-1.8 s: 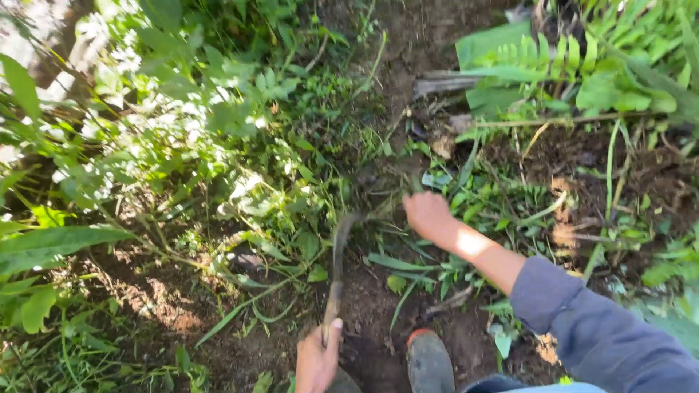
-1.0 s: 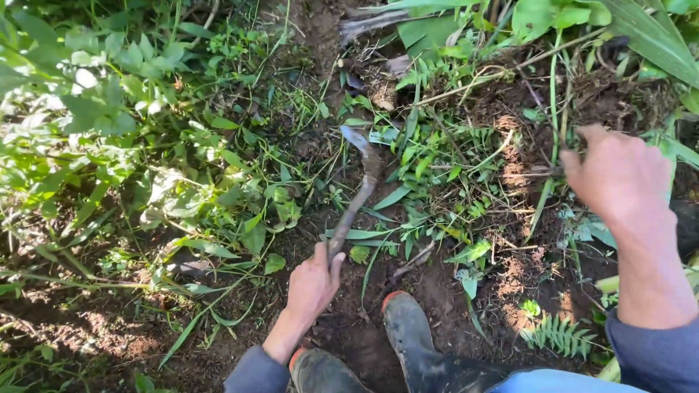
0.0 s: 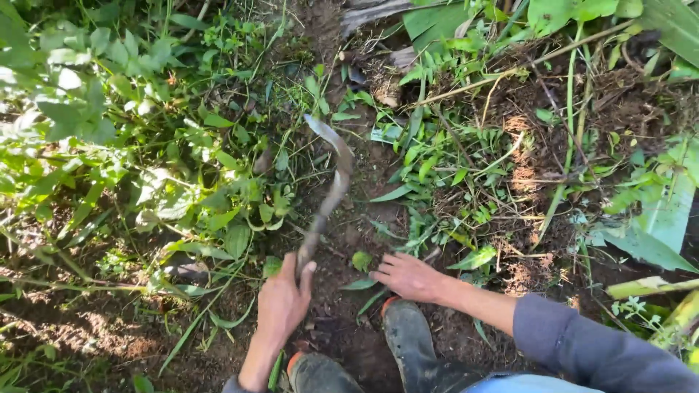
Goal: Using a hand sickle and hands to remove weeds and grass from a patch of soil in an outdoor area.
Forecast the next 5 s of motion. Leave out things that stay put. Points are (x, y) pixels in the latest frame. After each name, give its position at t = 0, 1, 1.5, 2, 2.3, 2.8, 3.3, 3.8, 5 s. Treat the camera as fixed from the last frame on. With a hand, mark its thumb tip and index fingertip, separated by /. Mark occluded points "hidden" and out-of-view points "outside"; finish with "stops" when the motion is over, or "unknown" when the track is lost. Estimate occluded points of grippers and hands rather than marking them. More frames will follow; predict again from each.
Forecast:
curved hand sickle: (325, 207) (361, 202) (334, 201) (324, 245) (319, 271) (299, 306) (276, 326) (319, 292) (269, 370)
left hand: (310, 267)/(302, 266) (353, 240)/(335, 250) (329, 242)/(315, 259) (316, 290)/(300, 303) (313, 315)/(297, 328) (293, 336)/(273, 348) (275, 363)/(252, 370) (312, 328)/(292, 337) outside
right hand: (388, 278)/(380, 280) (398, 240)/(396, 218) (399, 239)/(395, 218) (397, 240)/(392, 217) (394, 242)/(393, 217) (377, 258)/(348, 247) (408, 253)/(377, 243) (396, 271)/(404, 266) (383, 239)/(388, 226)

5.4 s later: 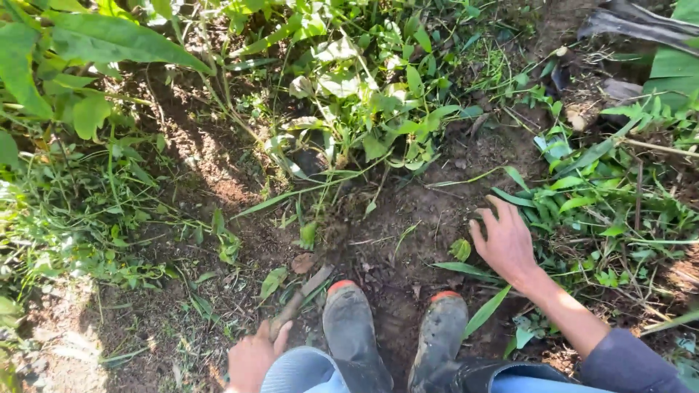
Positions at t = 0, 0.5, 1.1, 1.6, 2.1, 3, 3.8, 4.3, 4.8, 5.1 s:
curved hand sickle: (296, 302) (296, 286) (294, 245) (262, 269) (327, 275) (313, 270) (331, 269) (334, 294) (345, 312) (323, 280)
long grass stalk with narrow blades: (300, 192) (300, 192) (303, 179) (306, 196) (348, 177) (368, 180) (345, 192) (334, 200) (332, 208) (339, 197)
left hand: (292, 319)/(274, 329) (294, 308)/(277, 314) (287, 276)/(288, 297) (256, 308)/(245, 315) (318, 312)/(312, 306) (320, 294)/(311, 294) (329, 310)/(332, 323) (332, 329)/(315, 346) (323, 359)/(314, 377) (318, 322)/(318, 335)
right hand: (471, 219)/(478, 212) (453, 217)/(459, 205) (401, 242)/(389, 225) (362, 220)/(361, 180) (355, 221)/(342, 183) (399, 212)/(401, 185) (351, 250)/(346, 201) (356, 247)/(356, 224) (355, 234)/(349, 215) (349, 237)/(352, 211)

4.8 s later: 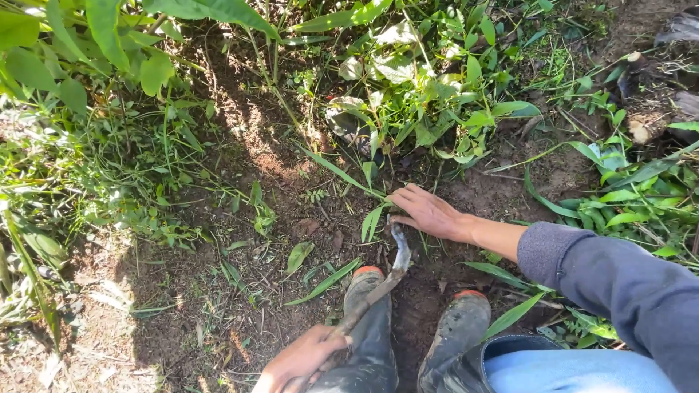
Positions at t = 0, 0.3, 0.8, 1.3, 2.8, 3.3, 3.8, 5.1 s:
curved hand sickle: (375, 295) (356, 261) (371, 275) (335, 250) (346, 201) (348, 266) (337, 239) (444, 70)
long grass stalk with narrow blades: (369, 192) (378, 182) (382, 174) (366, 202) hidden hidden hidden hidden
left hand: (349, 337)/(339, 353) (347, 301)/(345, 314) (351, 318)/(342, 332) (332, 274)/(326, 273) (355, 236)/(335, 229) (346, 293)/(337, 284) (346, 286)/(335, 281) (416, 114)/(398, 125)
right hand: (392, 220)/(387, 201) (388, 221)/(391, 196) (394, 212)/(397, 197) (402, 232)/(401, 200) unknown

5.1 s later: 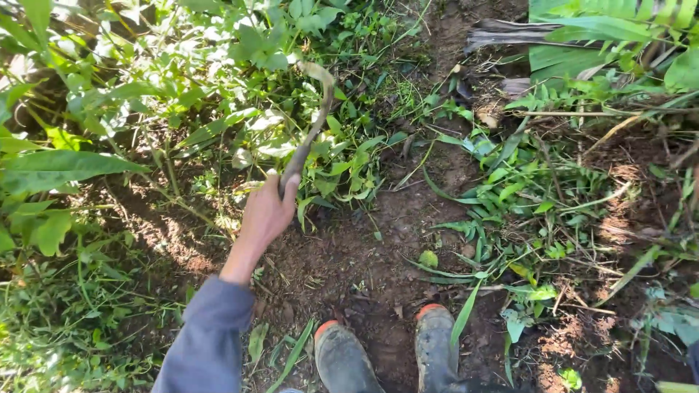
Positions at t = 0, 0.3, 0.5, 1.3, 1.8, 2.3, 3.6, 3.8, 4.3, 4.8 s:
curved hand sickle: (309, 140) (286, 174) (291, 225) (274, 152) (296, 219) (272, 183) (280, 240) (277, 228) (327, 195) (318, 247)
tall weed stalk with lobed leaves: (273, 38) (255, 90) (255, 70) (430, 95) (492, 120) hidden hidden hidden hidden hidden
bunch of broad-leaved weeds: (317, 153) (317, 153) (317, 153) (317, 153) (317, 153) (337, 183) (378, 176) (397, 166) (414, 159) (391, 195)
left hand: (301, 181)/(294, 194) (280, 175)/(300, 216) (286, 243)/(294, 273) (280, 181)/(290, 192) (309, 248)/(307, 271) (286, 206)/(285, 229) (297, 269)/(304, 278) (296, 259)/(300, 277) (328, 221)/(324, 248) (322, 281)/(324, 301)

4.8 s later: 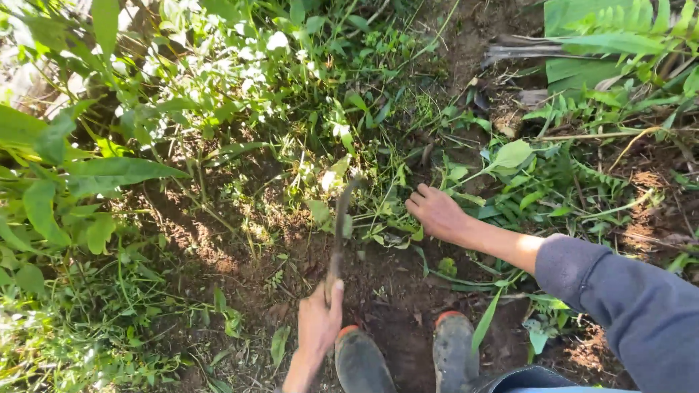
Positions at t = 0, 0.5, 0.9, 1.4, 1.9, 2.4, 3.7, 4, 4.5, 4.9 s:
curved hand sickle: (336, 251) (353, 192) (343, 220) (334, 200) (342, 262) (317, 175) (348, 232) (374, 270) (345, 218) (358, 238)
bunch of broad-leaved weeds: (406, 202) (412, 210) (407, 212) (416, 211) (405, 211) (411, 219) (428, 219) (420, 218) (428, 221) (424, 210)
left hand: (340, 284)/(342, 304) (352, 216)/(335, 227) (347, 250)/(338, 271) (340, 226)/(324, 241) (349, 295)/(339, 313) (322, 197)/(311, 216) (355, 251)/(335, 262) (375, 296)/(357, 308) (359, 225)/(349, 237) (365, 249)/(358, 270)
right hand: (425, 204)/(415, 206) (414, 218)/(410, 215) (415, 220)/(412, 214) (412, 219)/(412, 214) (420, 216)/(409, 212) (428, 218)/(415, 210) (449, 233)/(439, 220) (444, 233)/(435, 225) (441, 239)/(442, 223) (462, 228)/(436, 211)

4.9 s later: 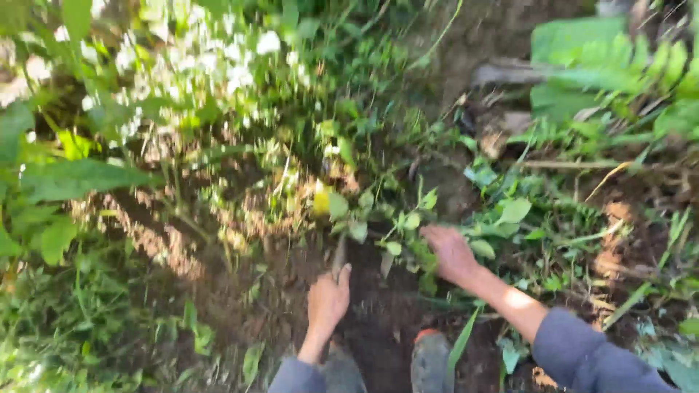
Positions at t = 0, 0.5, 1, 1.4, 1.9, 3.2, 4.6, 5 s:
curved hand sickle: (340, 253) (347, 274) (341, 270) (350, 284) (343, 273) (346, 326) (325, 251) (229, 261)
bunch of broad-leaved weeds: (406, 227) (402, 240) (398, 235) (390, 247) (397, 245) (412, 270) hidden hidden
left hand: (347, 266)/(338, 286) (356, 282)/(354, 308) (349, 281)/(346, 306) (356, 301)/(349, 323) (352, 272)/(346, 295) (356, 337)/(332, 337) (319, 289)/(301, 291) (245, 305)/(236, 300)
right hand: (443, 247)/(419, 229) (441, 260)/(409, 240) (429, 258)/(409, 236) (427, 262)/(398, 244) (421, 283)/(409, 242) (438, 298)/(423, 283) unknown

